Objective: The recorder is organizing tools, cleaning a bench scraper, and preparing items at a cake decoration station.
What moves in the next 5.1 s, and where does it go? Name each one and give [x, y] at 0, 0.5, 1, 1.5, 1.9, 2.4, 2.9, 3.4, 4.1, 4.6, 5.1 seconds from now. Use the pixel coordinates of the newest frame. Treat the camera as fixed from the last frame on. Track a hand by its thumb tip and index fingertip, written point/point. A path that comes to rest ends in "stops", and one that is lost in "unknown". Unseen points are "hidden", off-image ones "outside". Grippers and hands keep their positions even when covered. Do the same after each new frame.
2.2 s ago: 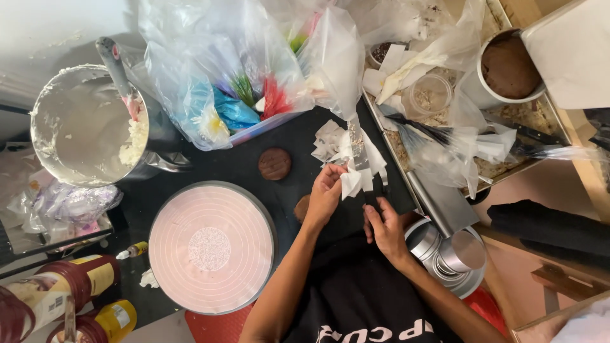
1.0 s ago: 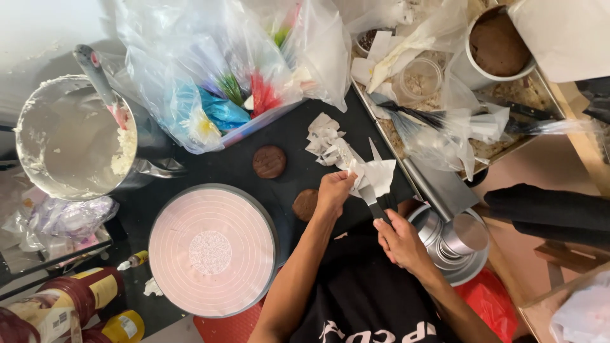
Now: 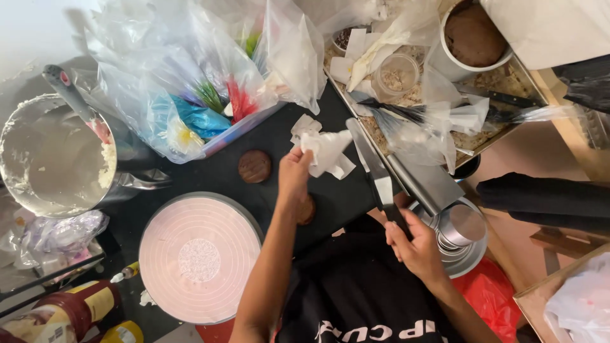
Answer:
offset spatula with black handle: [380, 181] [388, 174] [354, 166] [345, 178] [349, 192] [388, 185] [348, 171] [335, 194] [366, 155] [356, 147] [356, 147]
white paper tissue: [326, 150] [348, 168] [337, 161] [334, 162] [322, 147] [331, 148] [341, 170] [295, 144] [270, 164] [300, 139] hidden
wad of crumpled tissues: [310, 133] [310, 133] [310, 133] [310, 133] [310, 133] [310, 133] [310, 133] [310, 133] [310, 133] [310, 133] [295, 143]
left hand: [312, 151]/[320, 147] [338, 164]/[340, 162] [312, 158]/[334, 151] [335, 175]/[337, 173] [323, 158]/[325, 157] [325, 157]/[322, 149] [343, 185]/[341, 168] [288, 150]/[288, 148] [270, 172]/[267, 166] [305, 150]/[301, 139] [317, 165]/[310, 161]
right hand: [390, 227]/[384, 218] [391, 198]/[379, 188] [358, 204]/[363, 197] [355, 209]/[364, 199] [365, 223]/[375, 209] [392, 226]/[404, 216] [356, 209]/[367, 198] [365, 231]/[372, 218] [369, 182]/[375, 174] [343, 176]/[341, 168] [316, 150]/[313, 144]

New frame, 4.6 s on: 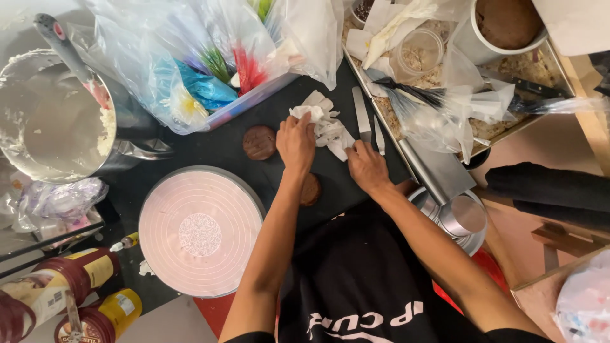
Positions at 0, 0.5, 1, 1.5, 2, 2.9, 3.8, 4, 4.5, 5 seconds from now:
wad of crumpled tissues: [326, 125] [312, 120] [307, 134] [369, 148] [427, 167] [444, 165] [559, 169] [556, 164] stops
dark piping bag with blue-grey tip: [422, 98] [422, 98] [422, 98] [422, 98] [422, 98] [422, 98] [423, 120] [429, 135] stops
left hand: [312, 127]/[308, 114] [323, 143]/[316, 139] [311, 142]/[304, 137] [333, 93]/[329, 81] [336, 63]/[333, 64] [386, 94]/[381, 77] [398, 116]/[406, 109] [412, 128]/[426, 115] [388, 73]/[396, 68] [407, 116]/[442, 95]
right hand: [349, 157]/[347, 148] [322, 127]/[320, 121] [316, 146]/[308, 123] [366, 162]/[372, 137] [425, 182]/[431, 159] [446, 182]/[447, 157] [548, 186]/[572, 167] [544, 182]/[567, 163] [539, 181]/[566, 161] [541, 178]/[566, 161]

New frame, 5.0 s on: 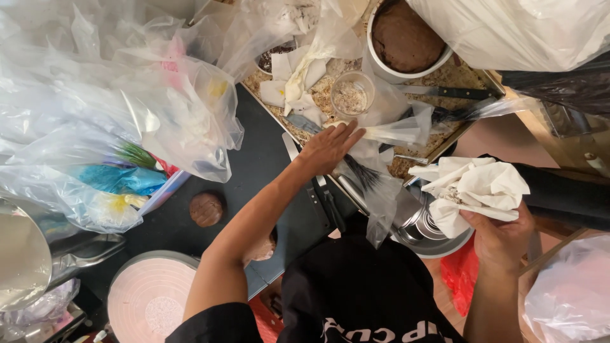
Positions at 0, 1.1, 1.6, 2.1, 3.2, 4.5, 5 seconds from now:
wad of crumpled tissues: [474, 192] [434, 164] [452, 176] [487, 188] [507, 208] hidden [485, 180]
dark piping bag with blue-grey tip: [360, 171] outside [117, 155] stops
black icing piping bag: [450, 114] [450, 114] [450, 114] [450, 114] [450, 114] [439, 103] [331, 170]
stained white napkin: [305, 107] [305, 107] [305, 107] [305, 107] [359, 143] [335, 148] [335, 148]
left hand: [336, 154]/[361, 128] [28, 133]/[18, 132] [143, 155]/[41, 150] [320, 127]/[310, 108] [357, 142]/[366, 127] [423, 115]/[419, 95] [337, 191]/[344, 168]
right hand: [466, 207]/[487, 185] [429, 182]/[445, 156] [450, 192]/[471, 168] [477, 205]/[503, 183] [494, 221]/[527, 204] unknown

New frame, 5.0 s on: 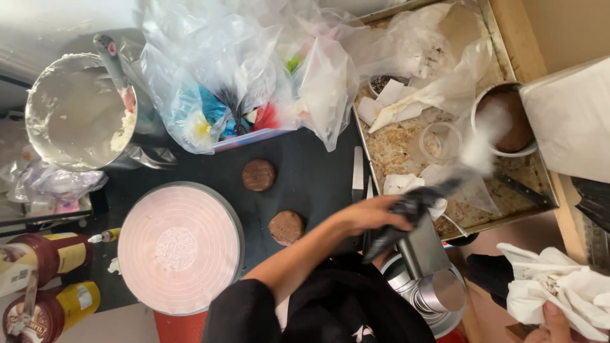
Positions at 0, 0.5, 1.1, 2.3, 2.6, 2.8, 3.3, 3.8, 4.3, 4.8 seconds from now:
wad of crumpled tissues: [558, 291] [504, 257] [507, 257] [561, 338] outside outside [536, 324] [491, 277] [456, 231] [460, 239]
black icing piping bag: [412, 208] [199, 92] [205, 102] [208, 111] stops
stained white napkin: [401, 186] [401, 186] [401, 186] [401, 186] [401, 186] [410, 197] [406, 195] [396, 208] hidden hidden
small crumpled tissue: [436, 204] [436, 204] [436, 204] [436, 204] [436, 204] [436, 204] [434, 201] [432, 225] hidden hidden
left hand: [407, 229]/[418, 213] [210, 107]/[203, 90] [212, 114]/[198, 88] [445, 204]/[438, 176] [459, 190]/[469, 178] [424, 181]/[437, 183] [425, 189]/[425, 182] [419, 210]/[421, 200] [431, 226]/[432, 216] [434, 211]/[432, 196]
right hand: [549, 331]/[576, 318] [494, 267]/[518, 251] [492, 269]/[519, 253] outside outside outside [519, 332]/[551, 332] [479, 286]/[501, 277] [444, 247]/[472, 229] [438, 239]/[458, 233]

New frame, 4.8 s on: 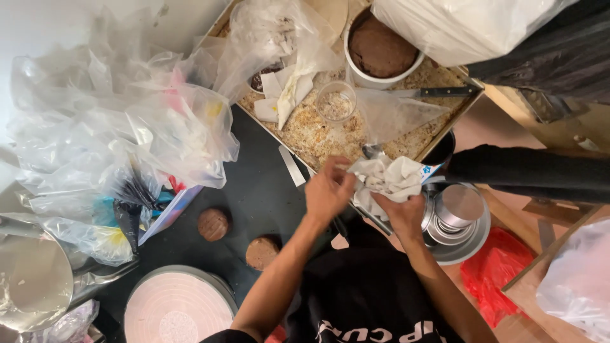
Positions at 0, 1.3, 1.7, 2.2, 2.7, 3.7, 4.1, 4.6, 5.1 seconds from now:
wad of crumpled tissues: [389, 182] [410, 168] [414, 173] [406, 170] [407, 174] [372, 175] [392, 180] [360, 181] [378, 180]
yellow-stained paper pieces: [268, 104] [275, 82] [287, 65] [268, 90] [237, 63] hidden hidden hidden hidden
clear plastic bag with scraps: [265, 36] [265, 36] [265, 36] [265, 36] [265, 36] [265, 36] [265, 36] [265, 36] [277, 19]
left hand: [350, 175]/[344, 161] [281, 99]/[272, 96] [300, 81]/[302, 67] [274, 97]/[261, 88] [228, 58]/[220, 54] [305, 87]/[294, 78] [306, 78]/[302, 57] [349, 166]/[353, 167] [254, 29]/[250, 36]
right hand: [373, 192]/[388, 175] [396, 176]/[407, 163] [400, 180]/[412, 167] [394, 180]/[403, 167] [394, 185]/[403, 170] [364, 192]/[369, 165] [379, 196]/[391, 167] [356, 203]/[357, 167] [376, 204]/[387, 171]

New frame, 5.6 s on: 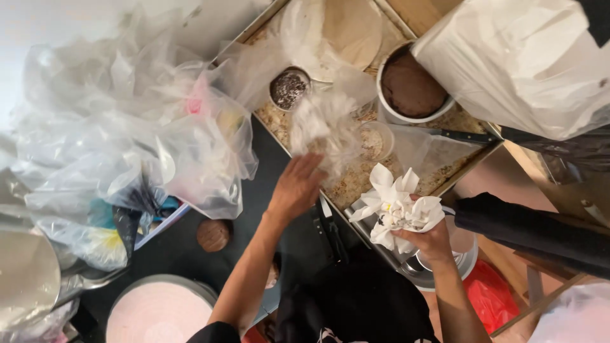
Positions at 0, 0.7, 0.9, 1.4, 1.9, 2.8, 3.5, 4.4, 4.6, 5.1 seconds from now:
wad of crumpled tissues: [397, 208] [356, 208] [313, 191] [299, 206] [300, 167] [294, 211] [300, 195] [271, 290] [274, 309] [263, 334]
white cream piping bag: [355, 95] [355, 95] [355, 95] [355, 95] [355, 95] [355, 95] [355, 95] [304, 118] [293, 138] outside
clear plastic bag with scraps: [324, 129] [295, 146] [290, 168] [274, 179] [279, 183] [282, 212] [290, 196] [258, 305] [259, 326] outside
left hand: [315, 185]/[323, 174] [273, 154]/[277, 151] [277, 161]/[277, 162] [292, 184]/[284, 157] [291, 220]/[298, 204] [280, 207]/[291, 198] [299, 203]/[276, 177] [244, 286]/[251, 283] [242, 306]/[247, 305] [240, 333]/[246, 331]
right hand: [396, 232]/[409, 200] [373, 221]/[368, 184] [316, 206]/[311, 181] [310, 201]/[302, 171] [331, 162]/[305, 153] [306, 203]/[294, 193] [311, 175]/[318, 178] [306, 140]/[307, 131] [305, 146]/[304, 138] [75, 291]/[16, 303]

